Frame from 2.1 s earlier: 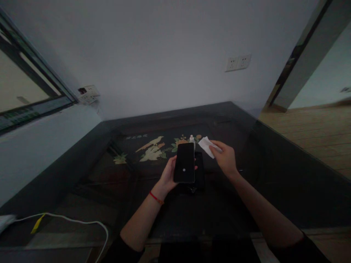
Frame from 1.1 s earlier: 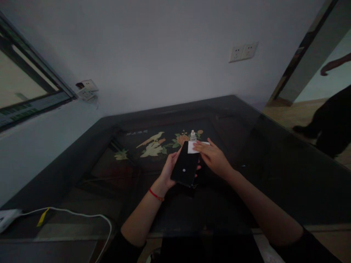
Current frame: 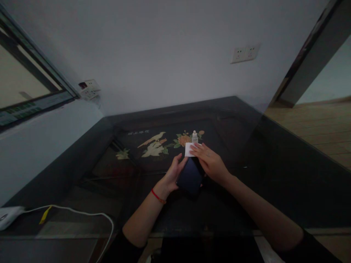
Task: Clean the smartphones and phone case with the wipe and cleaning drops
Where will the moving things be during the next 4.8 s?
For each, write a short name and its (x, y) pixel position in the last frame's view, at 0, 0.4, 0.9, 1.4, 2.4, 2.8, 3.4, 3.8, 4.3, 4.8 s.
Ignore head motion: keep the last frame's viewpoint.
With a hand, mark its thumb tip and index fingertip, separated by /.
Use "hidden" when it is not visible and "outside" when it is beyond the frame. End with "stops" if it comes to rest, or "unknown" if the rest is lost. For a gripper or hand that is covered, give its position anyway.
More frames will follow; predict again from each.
blue smartphone: (190, 172) (191, 170) (186, 161) (187, 160) (193, 160) (195, 171) (185, 161) (180, 158) (175, 157) (182, 159)
white wipe: (191, 150) (192, 147) (177, 175) (184, 170) (182, 174) (197, 147) (200, 152) (189, 155) (184, 168) (175, 173)
left hand: (183, 154)/(196, 153) (180, 153)/(195, 151) (170, 151)/(185, 147) (174, 152)/(184, 146) (179, 154)/(192, 149) (190, 159)/(196, 152) (174, 151)/(185, 146) (170, 152)/(183, 148) (165, 153)/(179, 146) (168, 154)/(178, 147)
right hand: (199, 158)/(187, 154) (200, 157)/(188, 152) (190, 182)/(177, 181) (196, 171)/(183, 169) (189, 180)/(180, 179) (207, 152)/(196, 147) (204, 153)/(196, 146) (198, 163)/(187, 157) (193, 177)/(183, 172) (185, 182)/(174, 180)

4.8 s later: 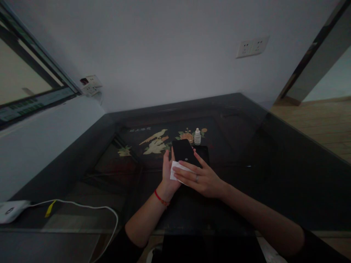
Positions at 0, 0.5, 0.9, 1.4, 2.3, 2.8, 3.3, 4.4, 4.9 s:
blue smartphone: (184, 157) (185, 157) (195, 158) (186, 157) (187, 155) (190, 166) (191, 172) (181, 160) (185, 162)
white wipe: (177, 171) (181, 173) (194, 165) (185, 180) (202, 156) (214, 142) (194, 153) (189, 156) (178, 175)
left hand: (170, 151)/(180, 144) (169, 150)/(180, 143) (175, 150)/(189, 143) (169, 149)/(185, 144) (189, 154)/(180, 141) (186, 153)/(197, 149) (184, 154)/(196, 149) (166, 147)/(186, 144) (167, 149)/(189, 145)
right hand: (187, 180)/(176, 178) (190, 182)/(179, 180) (192, 169)/(185, 163) (188, 187)/(178, 181) (202, 151)/(193, 150) (218, 138)/(211, 136) (198, 158)/(188, 152) (193, 167)/(182, 159) (185, 186)/(173, 175)

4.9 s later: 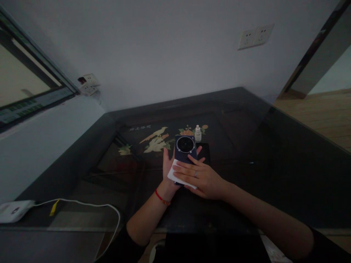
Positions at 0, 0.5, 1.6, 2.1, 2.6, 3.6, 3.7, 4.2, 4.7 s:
blue smartphone: (185, 160) (187, 162) (187, 165) (189, 166) (188, 166) (192, 167) (193, 167) (196, 171) (196, 171)
white wipe: (178, 174) (193, 147) (200, 145) (199, 144) (203, 146) (205, 142) (204, 141) (203, 145) (207, 144)
left hand: (167, 147)/(190, 142) (170, 147)/(187, 142) (166, 148)/(186, 142) (170, 148)/(190, 142) (170, 149)/(194, 144) (176, 152)/(188, 143) (178, 152)/(188, 144) (186, 155)/(197, 143) (186, 157)/(195, 142)
right hand: (185, 184)/(174, 174) (199, 158)/(192, 143) (208, 160)/(201, 145) (205, 156)/(192, 144) (209, 156)/(200, 150) (210, 151)/(200, 147) (210, 150)/(200, 145) (209, 152)/(201, 150) (214, 151)/(207, 148)

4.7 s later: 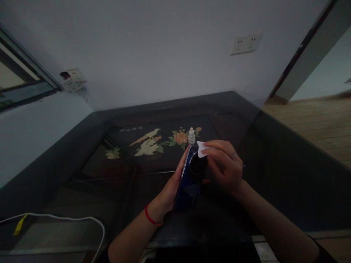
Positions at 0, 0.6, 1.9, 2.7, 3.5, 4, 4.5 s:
blue smartphone: (191, 178) (190, 176) (187, 180) (187, 175) (190, 175) (188, 167) (193, 165)
white wipe: (202, 149) (201, 150) (196, 157) (207, 142) (200, 149) (205, 161) (208, 179)
left hand: (180, 164)/(189, 146) (185, 169)/(189, 147) (180, 159)/(191, 148) (172, 152)/(185, 144) (186, 165)/(189, 146) (197, 178)/(184, 146) (208, 198)/(199, 166)
right hand: (209, 156)/(202, 153) (206, 156)/(199, 153) (202, 162)/(194, 163) (216, 149)/(207, 148) (205, 153)/(198, 152) (200, 152)/(198, 155) (196, 161)/(193, 163)

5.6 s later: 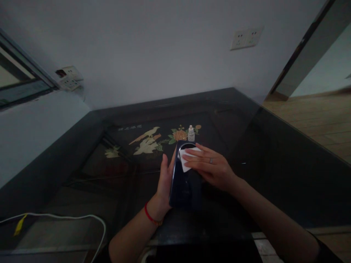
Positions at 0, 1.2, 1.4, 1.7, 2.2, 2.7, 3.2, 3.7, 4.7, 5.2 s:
blue smartphone: (186, 175) (181, 167) (176, 163) (188, 172) (175, 163) (191, 178) (185, 171) (184, 168) (176, 164) (179, 164)
white wipe: (188, 159) (176, 183) (176, 202) (180, 171) (181, 189) (200, 146) (197, 146) (181, 173) (212, 149) (220, 153)
left hand: (167, 152)/(183, 145) (160, 151)/(180, 142) (153, 149)/(175, 138) (168, 154)/(183, 147) (156, 148)/(178, 141) (175, 156)/(194, 150) (164, 151)/(186, 145) (164, 151)/(189, 146) (161, 149)/(175, 143) (167, 151)/(173, 142)
right hand: (196, 167)/(183, 167) (182, 193)/(168, 196) (187, 198)/(172, 201) (190, 178)/(177, 175) (189, 194)/(178, 194) (210, 153)/(198, 147) (206, 154)/(194, 149) (191, 178)/(178, 175) (213, 147)/(213, 147) (184, 168)/(183, 149)

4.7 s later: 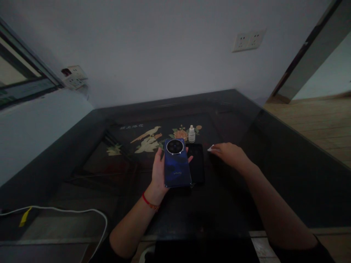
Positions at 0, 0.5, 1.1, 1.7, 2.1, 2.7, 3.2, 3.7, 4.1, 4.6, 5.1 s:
blue smartphone: (177, 163) (179, 163) (206, 153) (198, 161) (197, 163) (193, 164) (196, 166) (185, 156) (186, 155) (188, 156) (201, 171)
white wipe: (212, 149) (219, 153) (219, 153) (219, 153) (219, 153) (219, 153) (219, 153) (219, 153) (219, 153) (219, 153) hidden
black phone case: (197, 164) (197, 164) (197, 164) (197, 164) (182, 166) (183, 170) (192, 168) (176, 158) (181, 154) (186, 155) (201, 170)
left hand: (162, 147)/(176, 142) (168, 149)/(174, 141) (181, 155)/(180, 144) (182, 166)/(181, 151) (186, 166)/(186, 157) (189, 161)/(188, 152) (196, 164)/(191, 151) (183, 154)/(178, 145) (184, 154)/(178, 144) (186, 155)/(179, 144) (198, 167)/(194, 152)
right hand: (213, 147)/(213, 147) (184, 167)/(184, 148) (205, 147)/(207, 132) (200, 157)/(199, 140) (197, 158)/(202, 139) (192, 161)/(197, 139) (198, 163)/(199, 141) (200, 162)/(195, 159) (198, 167)/(192, 163) (198, 168)/(197, 166) (209, 145)/(203, 145)

